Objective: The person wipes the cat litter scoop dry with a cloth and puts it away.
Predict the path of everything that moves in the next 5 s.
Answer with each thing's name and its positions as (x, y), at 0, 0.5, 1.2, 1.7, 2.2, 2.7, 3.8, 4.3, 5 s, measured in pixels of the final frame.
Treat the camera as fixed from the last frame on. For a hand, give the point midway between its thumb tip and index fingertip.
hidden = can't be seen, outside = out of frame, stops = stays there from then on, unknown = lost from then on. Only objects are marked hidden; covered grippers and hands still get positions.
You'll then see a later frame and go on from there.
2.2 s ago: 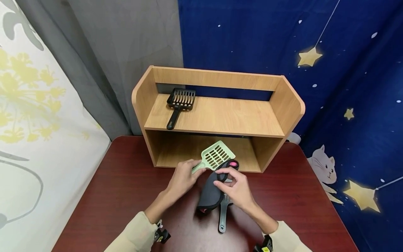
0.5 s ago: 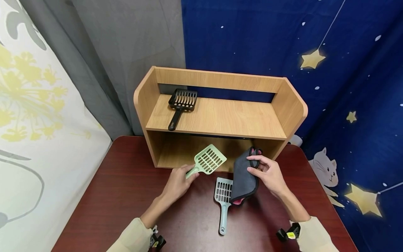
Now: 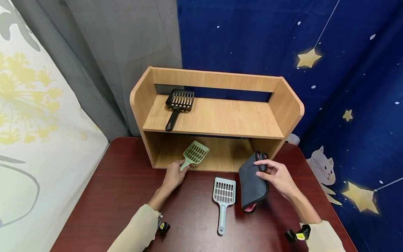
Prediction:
green litter scoop: (194, 155) (191, 150) (194, 146) stops
folded dark gray cloth: (253, 183) (253, 185) (252, 186) (254, 183) (260, 184) (261, 185) stops
left hand: (184, 164) (185, 158) (192, 157) (193, 157) (208, 178) (214, 195) (212, 199) (209, 203) (204, 199)
right hand: (252, 170) (252, 173) (250, 174) (253, 171) (257, 173) (258, 175) stops

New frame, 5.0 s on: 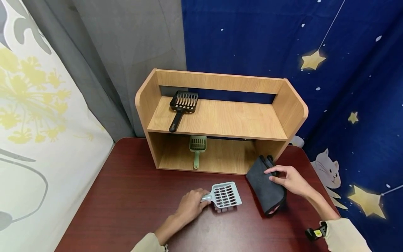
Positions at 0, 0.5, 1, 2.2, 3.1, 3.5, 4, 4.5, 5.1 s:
light blue litter scoop: (220, 196) (226, 196) (233, 198) (225, 195) (223, 186) stops
folded dark gray cloth: (266, 185) (249, 178) (233, 175) (242, 180) (249, 186) (240, 187) (246, 186) (239, 187) (247, 188)
left hand: (206, 199) (211, 196) (218, 197) (211, 194) (211, 188) (218, 188) (212, 187) (215, 187) (212, 187)
right hand: (264, 176) (250, 175) (235, 175) (245, 177) (239, 177) (224, 179) (235, 174) (221, 180) (238, 179)

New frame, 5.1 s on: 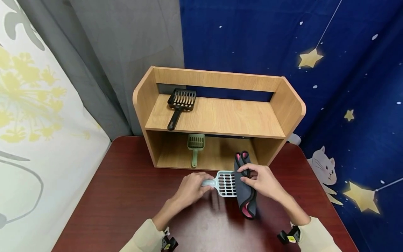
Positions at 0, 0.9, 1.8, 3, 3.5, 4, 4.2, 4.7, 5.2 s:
light blue litter scoop: (222, 183) (222, 179) (217, 178) (212, 174) (207, 166) (217, 163) (219, 160) (215, 164) (219, 161)
folded dark gray cloth: (246, 185) (251, 178) (250, 179) (253, 179) (249, 183) (228, 181) (220, 186) (237, 176) (220, 192)
left hand: (210, 185) (207, 181) (202, 179) (196, 176) (191, 171) (204, 169) (206, 168) (202, 172) (205, 170)
right hand: (236, 177) (253, 164) (253, 164) (258, 165) (248, 172) (222, 178) (215, 183) (233, 171) (216, 187)

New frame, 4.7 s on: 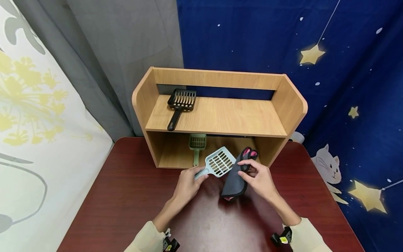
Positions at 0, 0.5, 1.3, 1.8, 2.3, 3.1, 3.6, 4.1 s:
light blue litter scoop: (216, 165) (220, 161) (218, 161) (219, 153) (221, 150) (219, 149) stops
folded dark gray cloth: (238, 176) (221, 192) (249, 177) (254, 198) (253, 206) (249, 202) stops
left hand: (203, 172) (206, 170) (204, 170) (207, 163) (211, 160) (215, 160) stops
right hand: (234, 170) (217, 187) (246, 171) (253, 189) (253, 196) (245, 189) (244, 185) (244, 184)

